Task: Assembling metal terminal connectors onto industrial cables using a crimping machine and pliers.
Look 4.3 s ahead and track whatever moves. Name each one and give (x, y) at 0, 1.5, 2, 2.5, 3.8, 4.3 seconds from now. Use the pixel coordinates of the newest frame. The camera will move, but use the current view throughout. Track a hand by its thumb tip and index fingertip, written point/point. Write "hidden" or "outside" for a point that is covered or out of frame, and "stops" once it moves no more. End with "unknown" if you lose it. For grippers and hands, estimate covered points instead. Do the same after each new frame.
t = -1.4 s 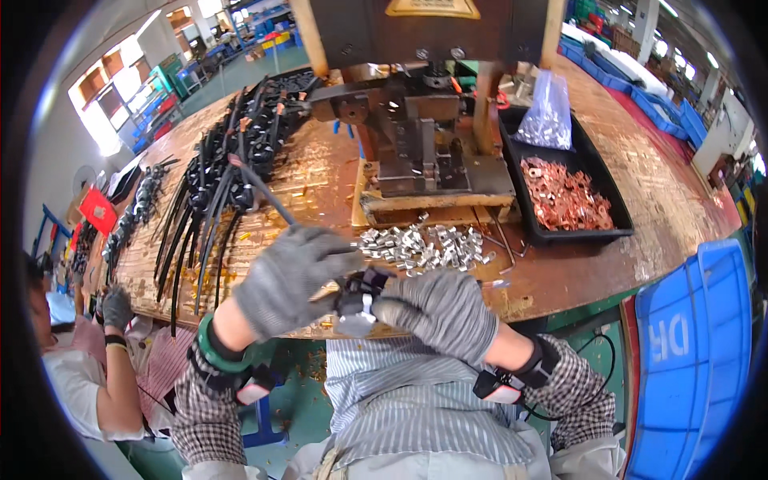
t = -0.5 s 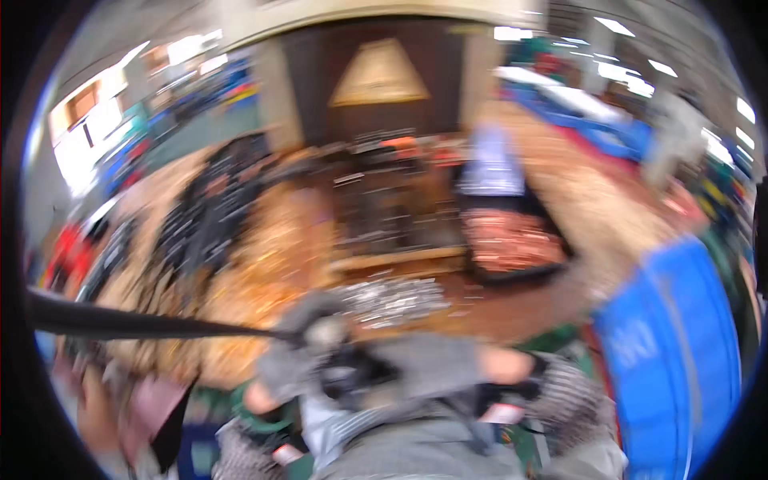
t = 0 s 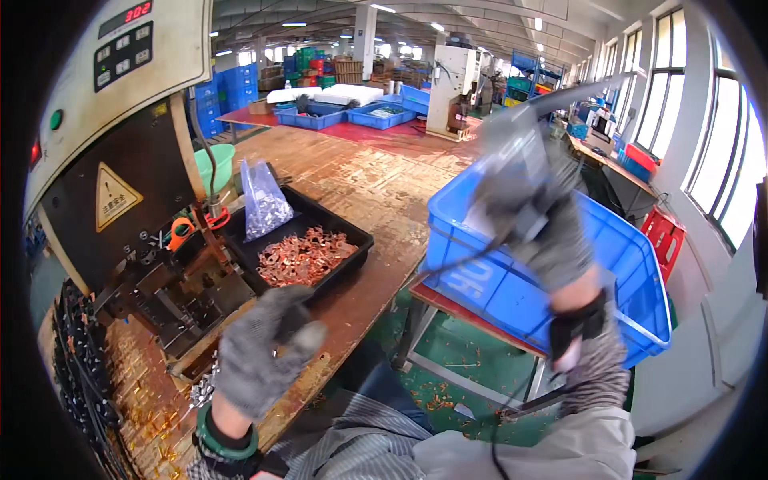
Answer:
black cable assembly with ring coil: (107, 411) (107, 411) (107, 411) (106, 407) (180, 441) (177, 438)
left hand: (328, 331)/(306, 295) (458, 318)/(462, 274) (132, 402)/(116, 395) (98, 404)/(97, 408) (240, 420)/(230, 404) (232, 412)/(227, 402)
right hand: (543, 152)/(497, 151) (484, 196)/(479, 190) (313, 370)/(305, 355) (314, 397)/(310, 387) (248, 401)/(247, 404) (255, 408)/(253, 395)

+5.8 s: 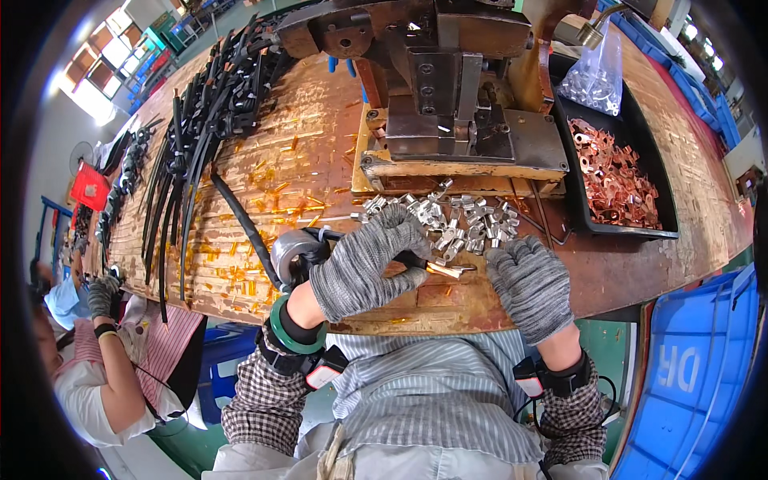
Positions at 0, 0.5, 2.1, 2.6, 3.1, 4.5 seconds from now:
black cable assembly with ring coil: (299, 256) (298, 255) (278, 281) (282, 278) stops
left hand: (423, 278)/(426, 258) (423, 278)/(427, 262) (396, 317)/(401, 307) (409, 302)/(397, 282) (414, 293)/(403, 273) (407, 310)/(388, 292)
right hand: (500, 270)/(501, 255) (500, 270)/(500, 254) (428, 328)/(418, 306) (432, 306)/(424, 305) (445, 282)/(427, 300) (416, 317)/(420, 306)

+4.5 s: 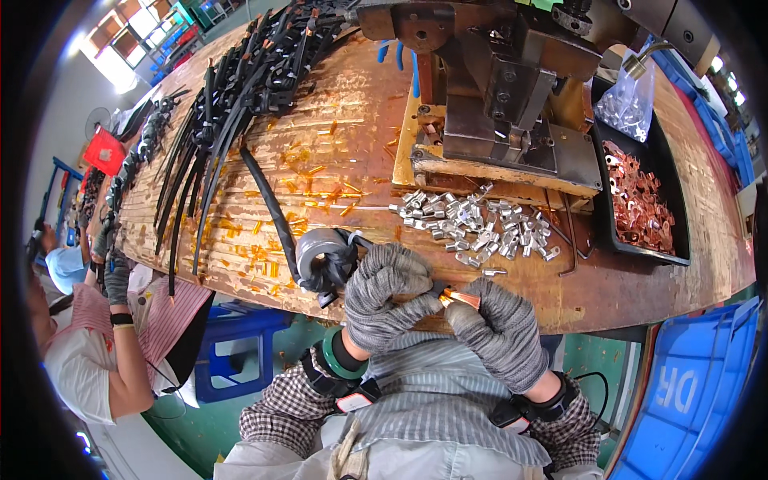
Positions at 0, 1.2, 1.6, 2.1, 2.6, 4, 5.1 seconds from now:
black cable assembly with ring coil: (325, 259) (318, 249) (343, 231) (369, 232) (381, 227) (311, 256) (323, 239)
blue-handled cutting pliers: hidden hidden hidden hidden hidden (525, 318) (555, 239)
left hand: (441, 306)/(427, 286) (452, 252)/(446, 229) (467, 247)/(474, 234) (464, 258)/(470, 249) (488, 239)/(493, 229) (479, 352)/(474, 331) (376, 226)/(388, 195)
right hand: (452, 313)/(455, 303) (533, 266)/(530, 241) (379, 93)/(383, 79) (408, 60)/(413, 56) (410, 28)/(413, 25) (512, 433)/(558, 323) (519, 274)/(530, 235)

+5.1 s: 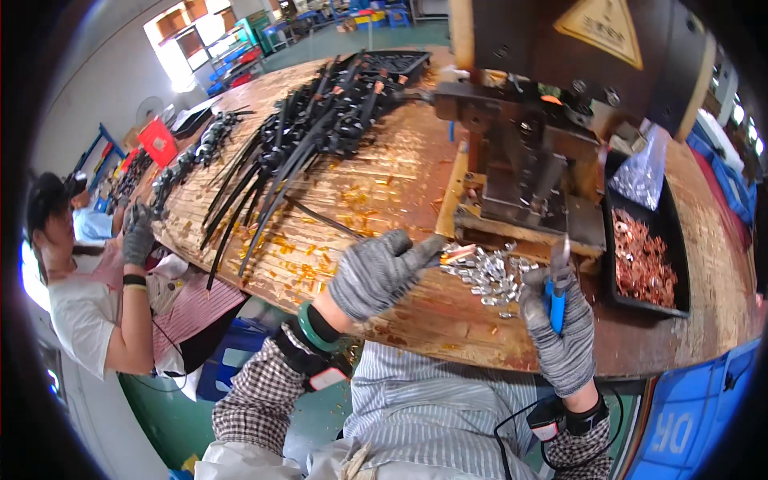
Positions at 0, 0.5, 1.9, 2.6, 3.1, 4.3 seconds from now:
black cable assembly with ring coil: (382, 262) (351, 263) (335, 256) (338, 257) (338, 259) (351, 260)
blue-handled cutting pliers: (558, 282) (498, 249) (444, 207) (445, 200) (450, 202) (417, 224)
left hand: (419, 263)/(433, 239) (410, 212)/(420, 196) (373, 194)/(391, 194) (379, 198)/(394, 192) (383, 198)/(396, 191) (387, 201)/(396, 199)
right hand: (528, 307)/(540, 279) (501, 272)/(524, 229) (479, 226)/(469, 179) (476, 229)/(473, 166) (487, 236)/(475, 174) (447, 257)/(448, 208)

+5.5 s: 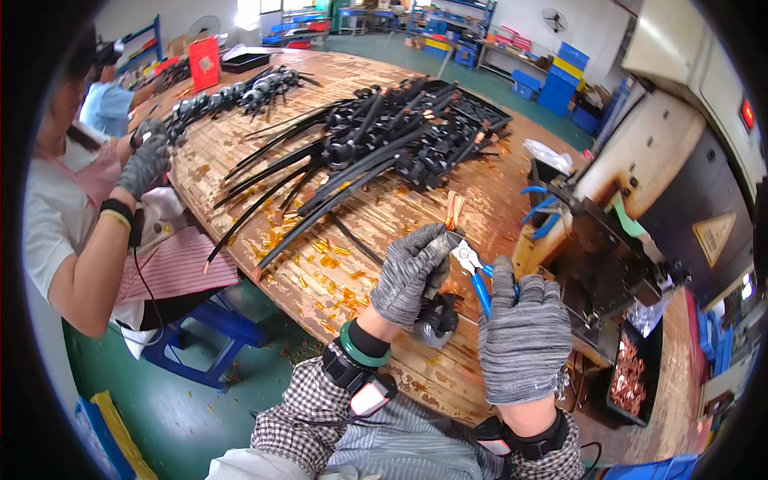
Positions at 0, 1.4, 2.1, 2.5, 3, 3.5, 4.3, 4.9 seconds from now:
black cable assembly with ring coil: (434, 320) (396, 305) (397, 300) (394, 295) (399, 300) (401, 304) (407, 301) (410, 305)
blue-handled cutting pliers: (474, 268) (379, 218) (375, 222) (374, 219) (374, 221) (374, 221) (376, 220) (379, 227)
left hand: (457, 239)/(463, 239) (383, 222)/(388, 210) (374, 220)/(377, 210) (372, 220)/(375, 212) (371, 220)/(374, 211) (373, 221)/(373, 212) (372, 218)/(377, 209) (365, 214)/(376, 214)
right hand: (500, 314)/(515, 267) (392, 256)/(385, 221) (394, 258)/(385, 217) (394, 261)/(386, 216) (394, 261)/(385, 216) (395, 263)/(387, 217) (402, 256)/(392, 214) (401, 263)/(391, 217)

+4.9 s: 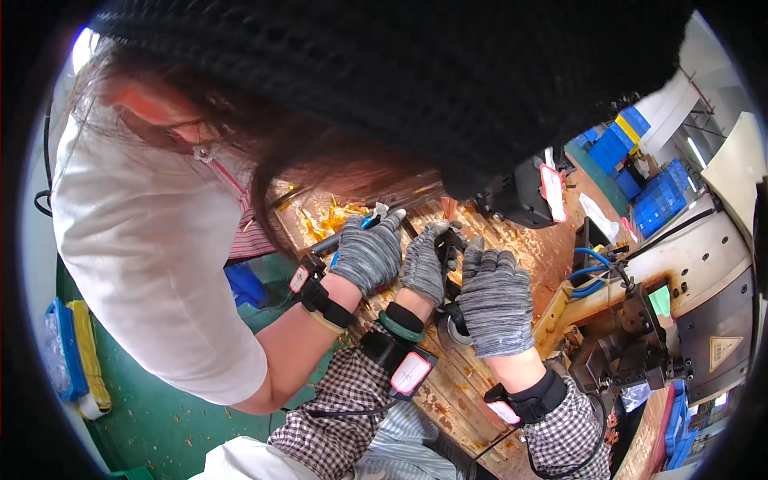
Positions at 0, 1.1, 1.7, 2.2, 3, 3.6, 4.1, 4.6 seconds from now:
black cable assembly with ring coil: (454, 325) (454, 327) (462, 327) (470, 327) stops
blue-handled cutting pliers: (461, 246) (462, 249) (514, 244) (530, 222) (536, 229) (532, 229) (535, 224) (529, 223)
left hand: (439, 223)/(450, 227) (434, 223)/(452, 225) (454, 230)/(466, 236) (480, 241)/(485, 249) (479, 241)/(484, 246) (475, 238)/(482, 244) stops
right hand: (470, 287)/(477, 240) (476, 290)/(485, 246) (500, 271)/(510, 259) (492, 233)/(506, 237) (508, 233)/(512, 230) (504, 239)/(512, 227) (500, 239)/(509, 235) (498, 231)/(506, 230)

